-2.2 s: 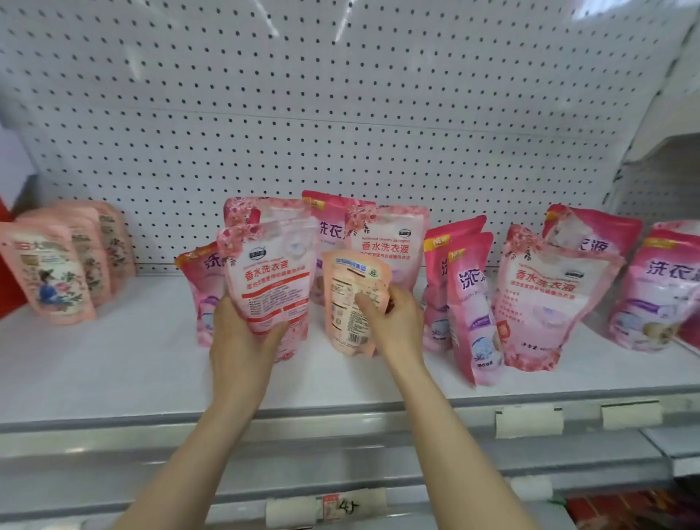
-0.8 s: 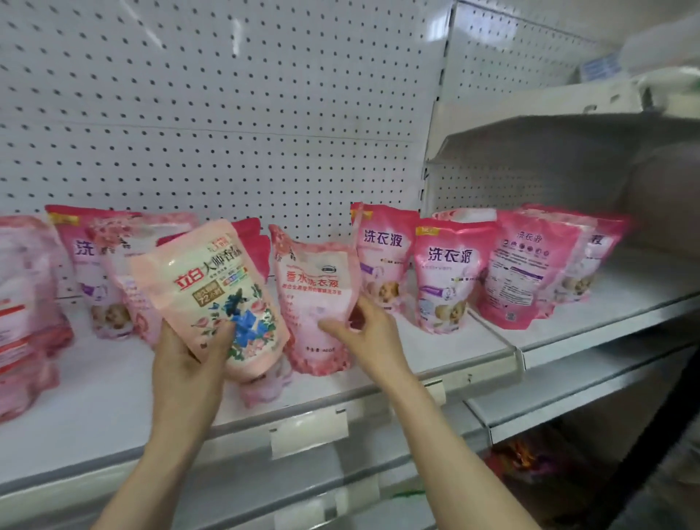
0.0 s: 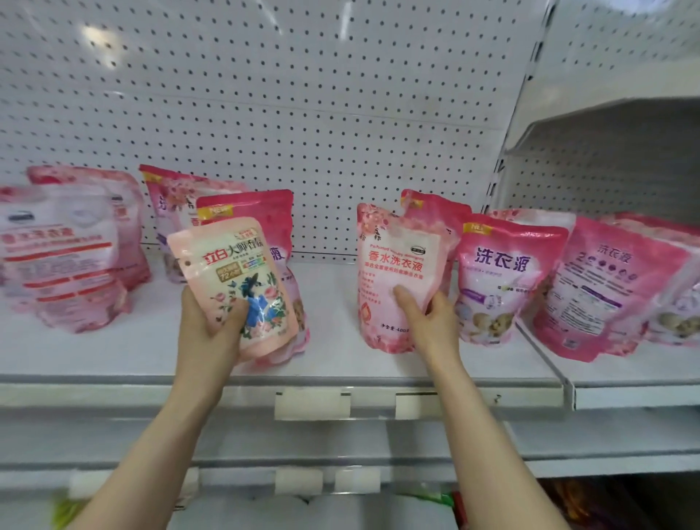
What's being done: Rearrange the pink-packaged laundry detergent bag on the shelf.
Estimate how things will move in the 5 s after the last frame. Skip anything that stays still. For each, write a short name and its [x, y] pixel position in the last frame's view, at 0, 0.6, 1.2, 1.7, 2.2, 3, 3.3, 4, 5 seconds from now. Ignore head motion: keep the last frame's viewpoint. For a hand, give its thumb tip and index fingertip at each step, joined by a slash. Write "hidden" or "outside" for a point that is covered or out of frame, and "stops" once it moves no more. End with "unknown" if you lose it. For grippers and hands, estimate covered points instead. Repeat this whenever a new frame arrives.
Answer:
small peach detergent pouch: [237, 287] [151, 339] outside outside outside outside outside outside outside
light pink floral detergent pouch: [63, 257] [63, 257] [63, 257] [63, 257] [63, 257] [63, 257] [63, 257] [63, 257] [154, 265]
light pink floral detergent pouch: [398, 280] [287, 300] outside outside [19, 202] [13, 199] stops
left hand: [243, 302]/[222, 279] [121, 352]/[120, 331] outside outside outside outside outside outside [84, 308]/[101, 284]
right hand: [397, 289]/[406, 280] [295, 301]/[293, 289] outside outside [36, 209]/[32, 207] outside outside outside [148, 268]/[157, 251]

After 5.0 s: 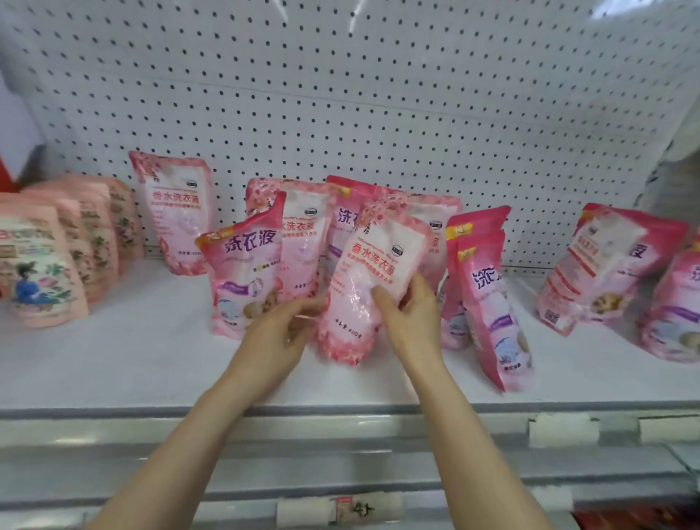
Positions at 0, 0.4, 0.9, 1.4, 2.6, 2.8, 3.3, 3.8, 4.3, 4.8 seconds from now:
light pink floral detergent pouch: [370, 284] [455, 312] [463, 317] [450, 306] [158, 232] [181, 235] [174, 231] [158, 179] stops
light pink floral detergent pouch: [435, 229] [408, 240] [404, 256] [316, 290] outside outside outside [52, 282] [126, 241] [142, 243]
left hand: [308, 331]/[326, 306] [388, 283]/[376, 255] [408, 277]/[392, 260] [304, 290]/[300, 285] outside outside outside [49, 290]/[48, 271] [123, 300]/[88, 240] [134, 296]/[124, 247]
right hand: [376, 289]/[385, 271] [476, 312]/[478, 292] [468, 316]/[484, 312] [445, 314]/[453, 302] [150, 233]/[169, 229] [176, 237]/[190, 220] [169, 180]/[167, 175] [2, 128]/[29, 154] [121, 175]/[122, 172] [158, 184]/[165, 179]

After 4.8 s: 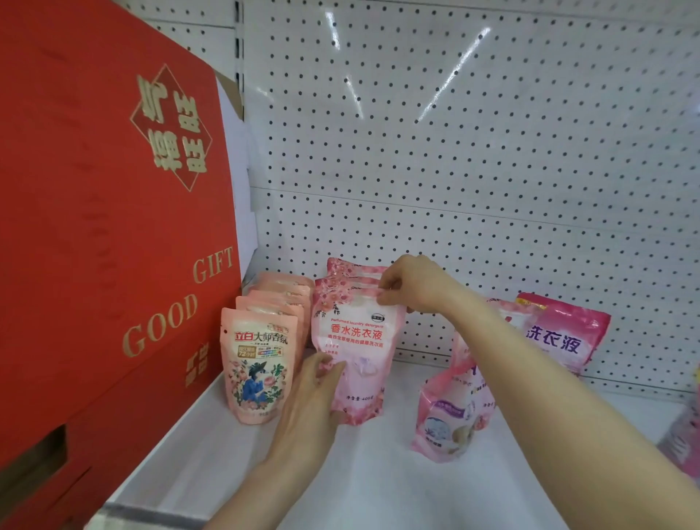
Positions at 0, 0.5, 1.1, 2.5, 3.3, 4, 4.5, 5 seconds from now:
hot pink detergent pouch: [451, 407] [451, 407] [518, 423] [506, 427] [515, 417] [566, 399] [533, 359] [529, 353]
hot pink detergent pouch: [562, 339] [562, 339] [562, 339] [525, 350] [503, 332] [505, 289] stops
left hand: [345, 406]/[340, 355] [347, 412]/[345, 366] [450, 426]/[422, 386] [453, 438]/[431, 405] [485, 435]/[460, 399] [540, 431]/[516, 386] [527, 440]/[518, 387] [558, 455]/[549, 406]
right hand: [379, 298]/[380, 293] [452, 278]/[439, 276] [578, 364]/[571, 327] [541, 299]/[520, 294] [540, 301]/[511, 294] [567, 324]/[563, 333] [537, 301]/[530, 308] [658, 401]/[638, 368]

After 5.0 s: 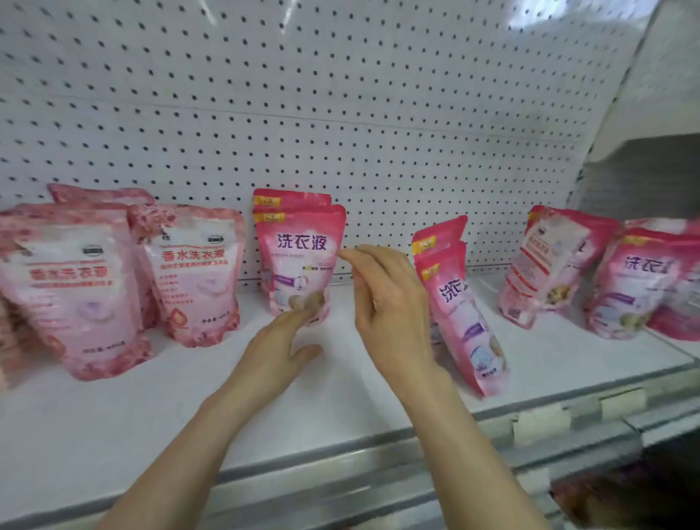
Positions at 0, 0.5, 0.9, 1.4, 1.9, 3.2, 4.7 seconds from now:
hot pink detergent pouch: [465, 319] [461, 320] [493, 316] [507, 306] [357, 295] [313, 237] [300, 230]
hot pink detergent pouch: [435, 243] [435, 243] [438, 284] [401, 315] [195, 343] [301, 339] [321, 316]
left hand: [320, 345]/[317, 304] [433, 325]/[412, 281] [453, 316]/[428, 289] [401, 336]/[383, 314] [210, 364]/[186, 340] [294, 362]/[281, 327] [311, 392]/[301, 342]
right hand: [366, 276]/[349, 249] [468, 295]/[465, 297] [490, 301]/[484, 294] [497, 293]/[513, 289] [353, 281]/[365, 265] [336, 242]/[327, 243] [329, 242]/[333, 253]

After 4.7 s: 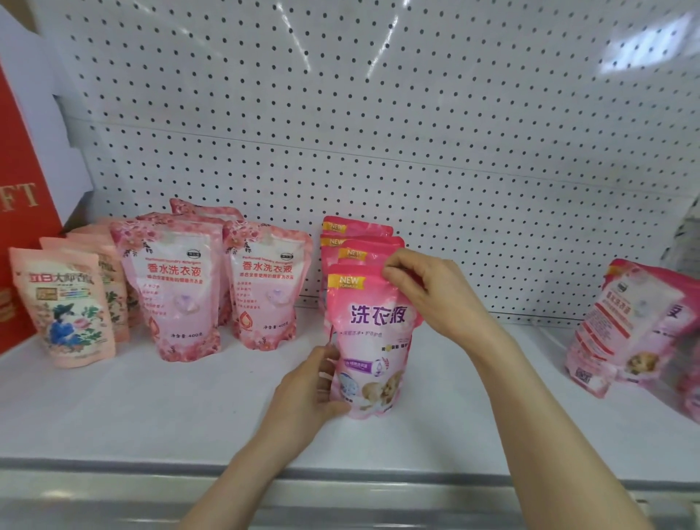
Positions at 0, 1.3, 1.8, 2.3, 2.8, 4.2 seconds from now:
hot pink detergent pouch: [361, 257] [345, 264] [352, 262] [367, 260] stops
light pink floral detergent pouch: [618, 330] [618, 330] [618, 330] [618, 330] [618, 330] [588, 342]
left hand: [350, 411]/[347, 361] [337, 366]/[334, 330] [322, 356]/[323, 327] [339, 412]/[348, 377] [337, 360]/[337, 346] [583, 350]/[578, 332]
right hand: [386, 271]/[388, 281] [392, 262]/[388, 260] [383, 242]/[380, 248] [359, 269]/[359, 273] [459, 289]/[451, 271] outside

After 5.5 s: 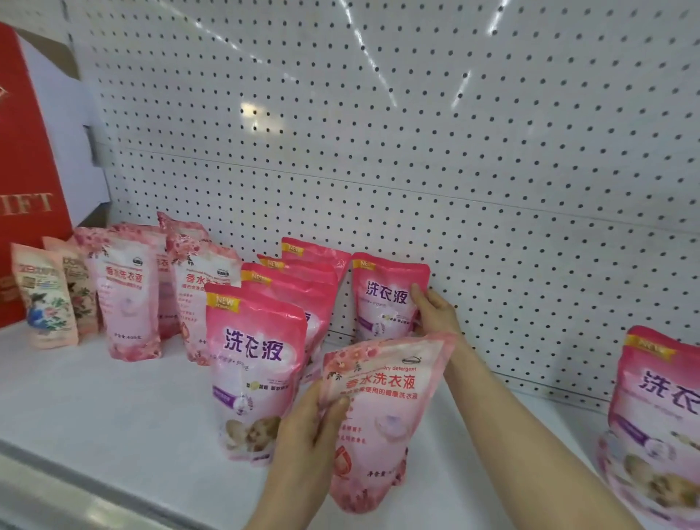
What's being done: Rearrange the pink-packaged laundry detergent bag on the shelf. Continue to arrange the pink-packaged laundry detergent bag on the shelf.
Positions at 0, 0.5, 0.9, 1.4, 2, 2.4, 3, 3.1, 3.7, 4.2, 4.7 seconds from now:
light pink floral detergent pouch: [124, 293] [124, 293] [124, 293] [124, 293] [124, 293] [123, 290] [117, 240] [117, 240] [117, 240] [117, 240] hidden
light pink floral detergent pouch: [377, 421] [383, 415] [422, 443] [163, 473] [89, 336] [69, 328] [47, 307] [48, 308] [25, 306] [8, 316] hidden
hot pink detergent pouch: [387, 301] [386, 285] stops
left hand: [346, 400]/[354, 379] [347, 400]/[352, 375] [368, 446]/[361, 404] [81, 407]/[92, 383] [61, 272]/[79, 249] [95, 234]/[117, 222] [55, 247]/[65, 251] [57, 247]/[63, 253] [21, 253]/[38, 234] [72, 396]/[93, 375] outside
right hand: [410, 288]/[403, 293] [465, 296]/[436, 309] [446, 345]/[444, 367] [211, 323]/[263, 357] [151, 274]/[147, 284] [108, 269]/[116, 269] [91, 262]/[104, 255] [105, 263]/[112, 261] [105, 264]/[112, 238] [147, 444]/[167, 406] outside

